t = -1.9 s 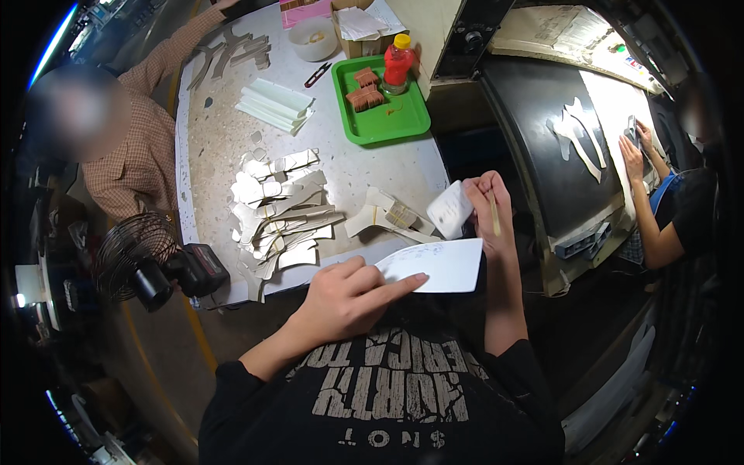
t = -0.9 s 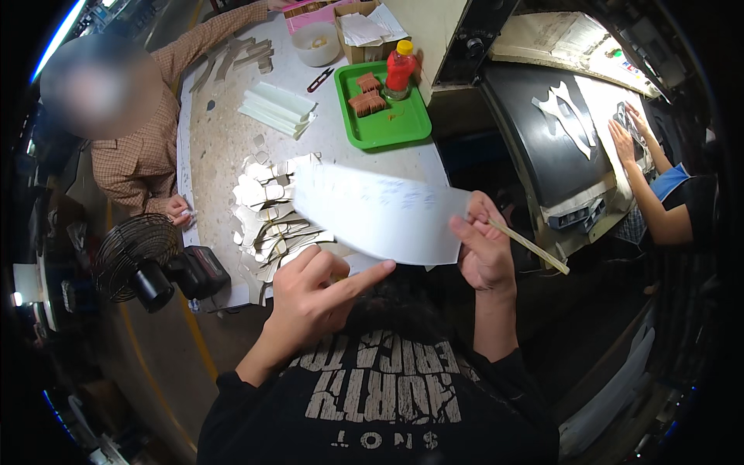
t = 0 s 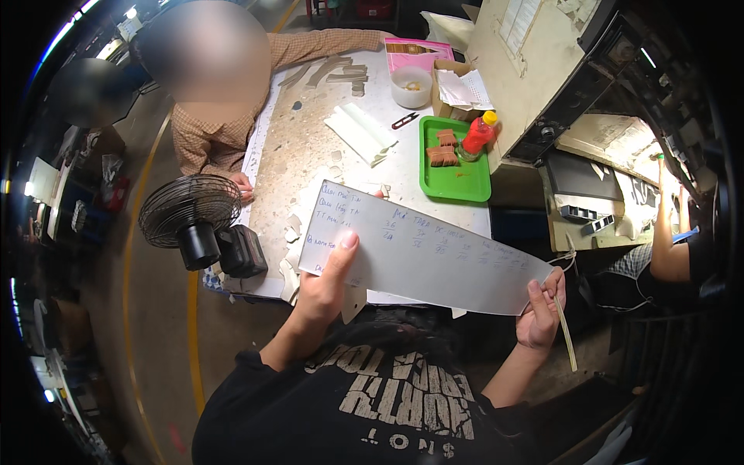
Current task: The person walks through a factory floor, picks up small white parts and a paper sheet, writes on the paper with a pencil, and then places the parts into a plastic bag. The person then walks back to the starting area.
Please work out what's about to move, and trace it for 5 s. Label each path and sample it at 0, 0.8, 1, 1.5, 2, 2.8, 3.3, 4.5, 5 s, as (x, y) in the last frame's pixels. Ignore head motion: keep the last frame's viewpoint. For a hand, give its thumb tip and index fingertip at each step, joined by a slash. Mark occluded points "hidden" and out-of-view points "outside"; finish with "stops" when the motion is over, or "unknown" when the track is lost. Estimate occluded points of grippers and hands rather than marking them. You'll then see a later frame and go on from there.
long white paper sheet with handwriting: (424, 256) (430, 262) (435, 263) (431, 248) (411, 223) (403, 225) (397, 227) (446, 306) (443, 332)
yellow striped pencil: (565, 331) (555, 343) (555, 343) (552, 327) (555, 292) (525, 284) (525, 279) (526, 251) (505, 253)
blank white tag: (353, 302) (370, 315) (373, 320) hidden hidden (431, 298) (432, 297) hidden hidden
left hand: (357, 233)/(367, 197) (385, 258)/(388, 242) (390, 260)/(395, 246) (429, 250)/(428, 255) (448, 231)/(444, 242) (449, 251)/(452, 248) (446, 252)/(448, 248) (457, 278)/(483, 270) (453, 285)/(483, 274)
right hand: (532, 281)/(549, 289) (529, 296)/(544, 304) (529, 297)/(544, 305) (525, 282)/(540, 290) (548, 237)/(531, 239) (502, 238)/(497, 245) (507, 228)/(497, 242) (490, 220)/(497, 237) (473, 225)/(468, 231)

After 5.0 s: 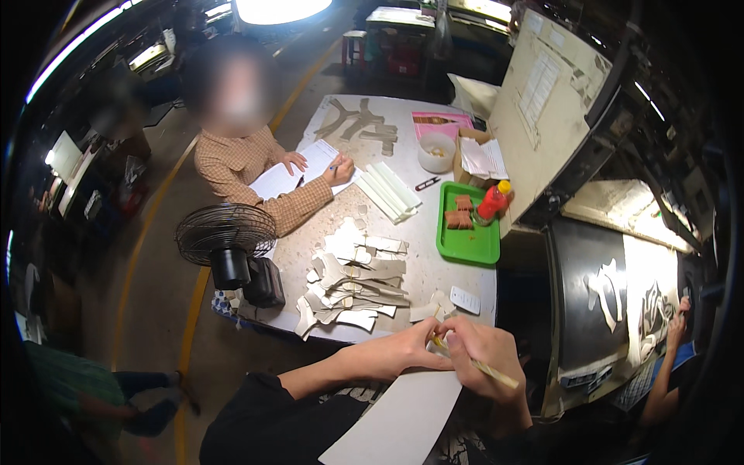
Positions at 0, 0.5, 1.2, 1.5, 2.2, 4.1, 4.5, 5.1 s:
long white paper sheet with handwriting: (401, 416) (403, 410) (466, 233) (536, 205) (598, 70) (593, 40) stops
yellow striped pencil: (477, 364) (486, 356) (586, 303) (622, 249) (642, 32) (477, 286) (475, 277) (309, 350)
rubber-banded bundle of white cut parts: (435, 308) (435, 308) (435, 308) (435, 308) (435, 308) (454, 318) (417, 367) (232, 463)
small white tag with handwriting: (465, 300) (465, 300) (465, 300) (465, 300) (465, 300) (462, 292) (460, 287) (289, 382)
blank white tag: hidden hidden hidden hidden hidden (450, 346) (385, 416) outside
left hand: (428, 373)/(458, 371) (432, 372)/(465, 356) (514, 301)/(522, 282) (525, 258)/(527, 252) (596, 89)/(594, 105) (452, 313)/(427, 313) (389, 390)/(402, 358) outside/(231, 447)
right hand: (452, 334)/(450, 334) (469, 344)/(458, 306) (558, 270)/(558, 255) (600, 225)/(603, 220) (641, 44)/(639, 44) (467, 301)/(476, 286) (461, 298)/(476, 281) (315, 390)/(300, 355)

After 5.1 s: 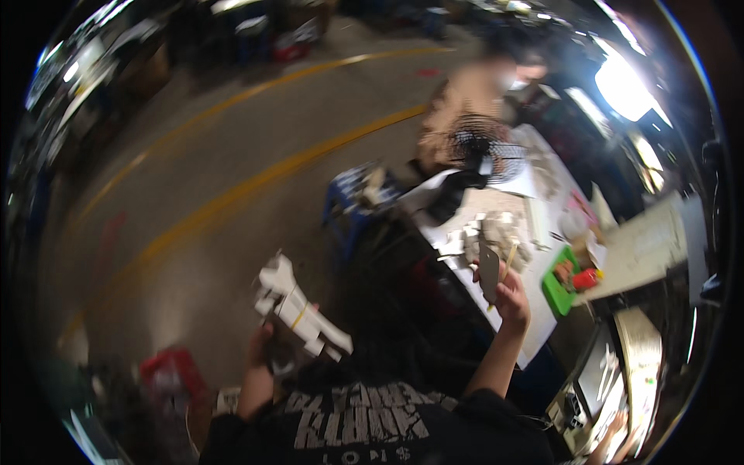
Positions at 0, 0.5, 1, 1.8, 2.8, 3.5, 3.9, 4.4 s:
yellow striped pencil: (509, 260) (217, 242) (102, 232) (42, 246) hidden hidden hidden hidden
rubber-banded bundle of white cut parts: (300, 312) (179, 272) (98, 278) (51, 268) hidden hidden hidden hidden
small white tag with handwriting: (488, 270) (165, 252) (76, 239) (34, 254) hidden hidden hidden hidden
blank white tag: (320, 350) (185, 313) (101, 284) (56, 277) hidden hidden hidden hidden
left hand: (267, 327)/(298, 296) (161, 284)/(185, 260) (82, 287)/(96, 272) (46, 271)/(56, 270) unknown
right hand: (496, 288)/(477, 263) (223, 272)/(199, 251) (108, 242)/(95, 245) (44, 255)/(42, 255) unknown

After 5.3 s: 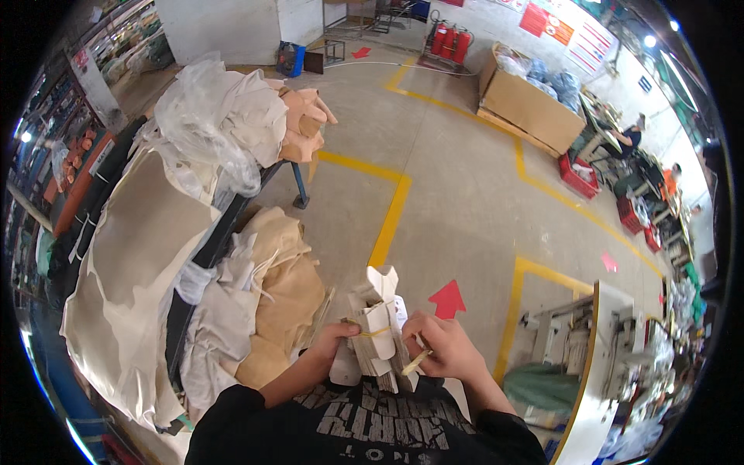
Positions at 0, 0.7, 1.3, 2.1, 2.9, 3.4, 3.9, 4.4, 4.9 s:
yellow striped pencil: (416, 362) (422, 90) (402, 29) outside outside outside (416, 1) outside outside
rubber-banded bundle of white cut parts: (378, 329) (407, 90) (377, 31) (381, 8) outside outside outside outside outside
small white tag with handwriting: (400, 312) (416, 83) (393, 28) outside outside outside outside outside outside
blank white tag: (344, 366) (392, 108) (376, 36) (377, 12) outside outside outside outside outside
left hand: (355, 329)/(377, 309) (390, 88)/(402, 96) (369, 27)/(377, 32) (376, 6)/(380, 11) outside outside outside outside outside
right hand: (412, 347)/(404, 334) (430, 94)/(421, 82) (402, 30)/(400, 25) outside outside outside (414, 0)/(413, 2) (453, 11)/(457, 13) (461, 16)/(461, 18)

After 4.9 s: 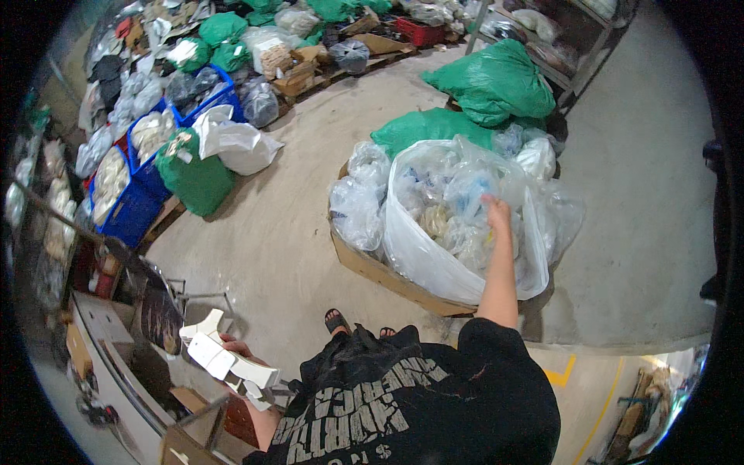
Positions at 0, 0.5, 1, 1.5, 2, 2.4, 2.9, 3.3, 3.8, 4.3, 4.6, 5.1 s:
yellow striped pencil: (576, 284) (610, 193) (563, 175) (490, 155) (541, 167) (556, 176) (442, 233) (408, 184) (451, 160) (410, 260) (423, 276) (458, 192)
rubber-banded bundle of white cut parts: (228, 360) (250, 234) (342, 229) (372, 219) (288, 240) (277, 225) (327, 233) (301, 244) (277, 247) (329, 241) (323, 209) (377, 227)
small white tag with handwriting: (213, 356) (234, 222) (335, 235) (385, 231) (297, 273) (282, 246) (322, 253) (286, 273) (279, 252) (304, 210) (315, 191) hidden
blank white tag: (258, 399) (256, 280) (323, 272) (342, 259) hidden hidden hidden hidden hidden hidden hidden (307, 255)
clear plastic bag with blue writing: (474, 195) (553, 201) (516, 200) (443, 165) (423, 201) (444, 173) (382, 230) (372, 239) (395, 184) (340, 193) (326, 209) (378, 219)
left hand: (211, 376)/(214, 332) (220, 236)/(251, 204) (300, 227)/(347, 207) (352, 229)/(374, 205) (245, 254)/(279, 220) (255, 243)/(295, 211) (288, 239)/(325, 217) (291, 238)/(333, 220) (248, 264)/(283, 213) (326, 242)/(325, 212) (280, 205)/(295, 188) (302, 210)/(304, 199)
right hand: (485, 197)/(482, 198) (590, 201)/(587, 189) (545, 200)/(532, 185) (467, 183)/(475, 150) (530, 179)/(520, 179) (546, 200)/(520, 158) (429, 243)/(407, 213) (406, 203)/(407, 183) (437, 163)/(439, 160) (406, 247)/(382, 233) (410, 266)/(390, 249) (437, 174)/(435, 177)

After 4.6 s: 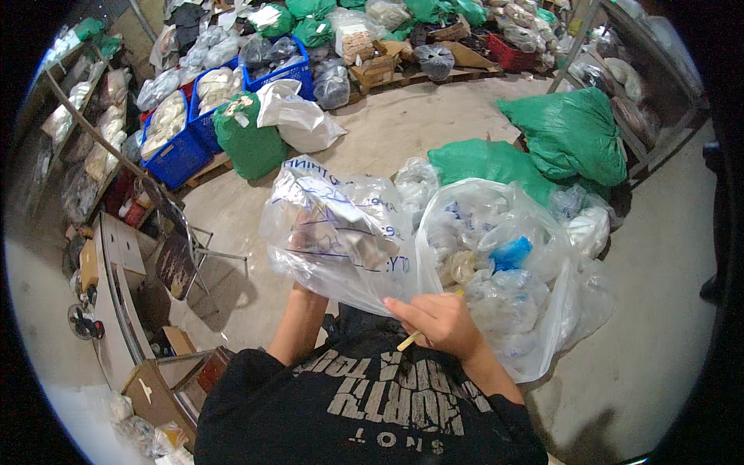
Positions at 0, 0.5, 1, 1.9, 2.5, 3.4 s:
yellow striped pencil: (413, 338) (487, 259) (546, 258) (492, 277) (498, 221) (477, 309)
rubber-banded bundle of white cut parts: (345, 230) (393, 267) (460, 269) (430, 238) (445, 290) hidden
blank white tag: hidden (318, 268) (335, 261) (389, 239) (372, 273) (399, 295)
clear plastic bag with blue writing: (343, 236) (395, 259) (462, 271) (456, 207) (448, 246) (455, 267)
left hand: (302, 215)/(324, 199) (326, 222)/(333, 210) (413, 279)/(416, 235) (402, 154)/(396, 159) (406, 235)/(408, 216) (434, 241)/(442, 245)
right hand: (407, 321)/(389, 302) (473, 233)/(469, 235) (530, 239)/(517, 241) (508, 236)/(519, 201) (480, 205)/(475, 213) (485, 254)/(482, 262)

